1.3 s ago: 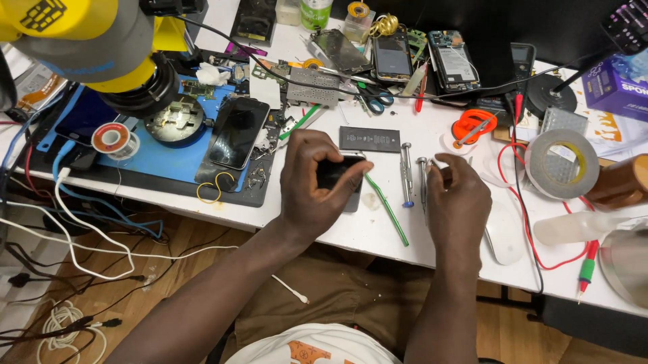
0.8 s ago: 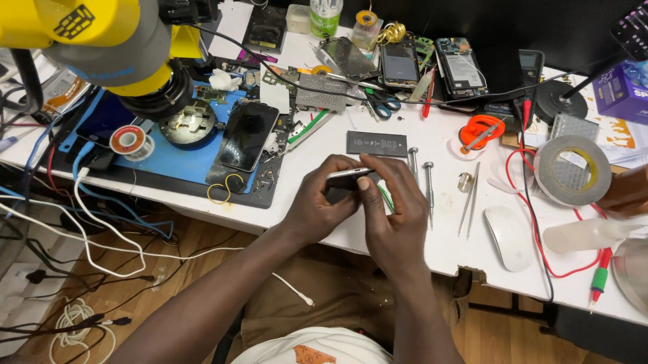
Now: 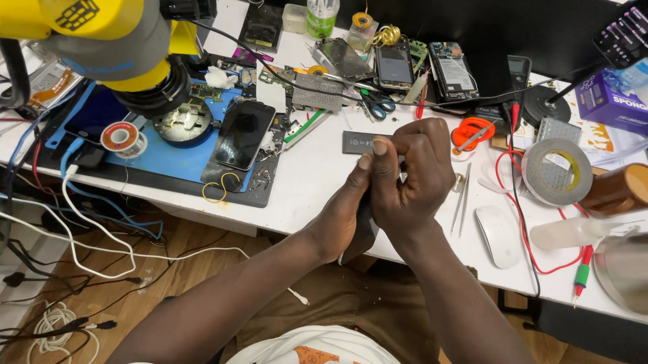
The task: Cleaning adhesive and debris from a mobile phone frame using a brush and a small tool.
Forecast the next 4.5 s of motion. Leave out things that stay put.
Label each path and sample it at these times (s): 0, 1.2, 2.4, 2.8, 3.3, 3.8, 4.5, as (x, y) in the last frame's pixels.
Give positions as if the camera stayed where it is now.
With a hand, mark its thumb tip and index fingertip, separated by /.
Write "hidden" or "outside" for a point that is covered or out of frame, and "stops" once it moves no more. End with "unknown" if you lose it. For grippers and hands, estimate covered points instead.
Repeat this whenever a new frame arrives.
black-screened smartphone with silver frame: (362, 220) (375, 235) (376, 218) (385, 186) (375, 169) (379, 180) (375, 188)
left hand: (368, 148)/(403, 166) (380, 190)/(405, 209) (378, 158)/(411, 189) (335, 114)/(388, 156) (360, 125)/(367, 102) (354, 140)/(376, 115) (332, 126)/(374, 135)
right hand: (379, 140)/(384, 157) (397, 135)/(398, 176) (390, 144)/(392, 155) (438, 170)/(431, 160) (390, 213)/(403, 179) (381, 228)/(389, 189) (415, 212)/(416, 195)

